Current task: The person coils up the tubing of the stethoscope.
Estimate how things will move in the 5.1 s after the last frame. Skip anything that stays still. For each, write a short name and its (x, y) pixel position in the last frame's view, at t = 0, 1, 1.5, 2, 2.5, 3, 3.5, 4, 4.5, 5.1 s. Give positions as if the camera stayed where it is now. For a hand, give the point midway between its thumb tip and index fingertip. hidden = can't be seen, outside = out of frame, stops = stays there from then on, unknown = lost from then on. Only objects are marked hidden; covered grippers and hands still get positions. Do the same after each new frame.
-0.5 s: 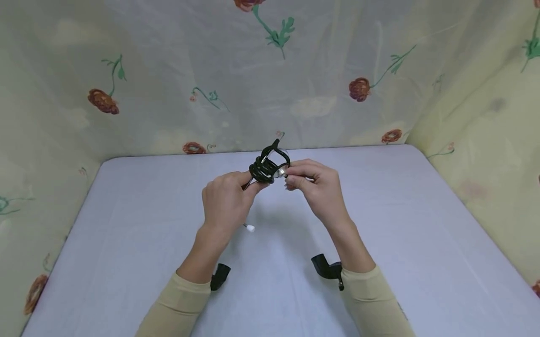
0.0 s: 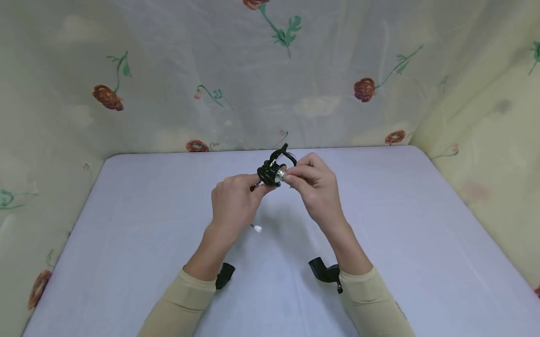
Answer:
black stethoscope: (272, 172) (278, 170) (280, 172) (284, 173) (289, 177) (291, 178) (283, 171) stops
left hand: (281, 185) (286, 182) (287, 184) (290, 186) (294, 189) (294, 190) (287, 183) stops
right hand: (294, 177) (299, 169) (298, 165) (305, 164) (309, 169) (314, 174) (308, 156) (305, 161) stops

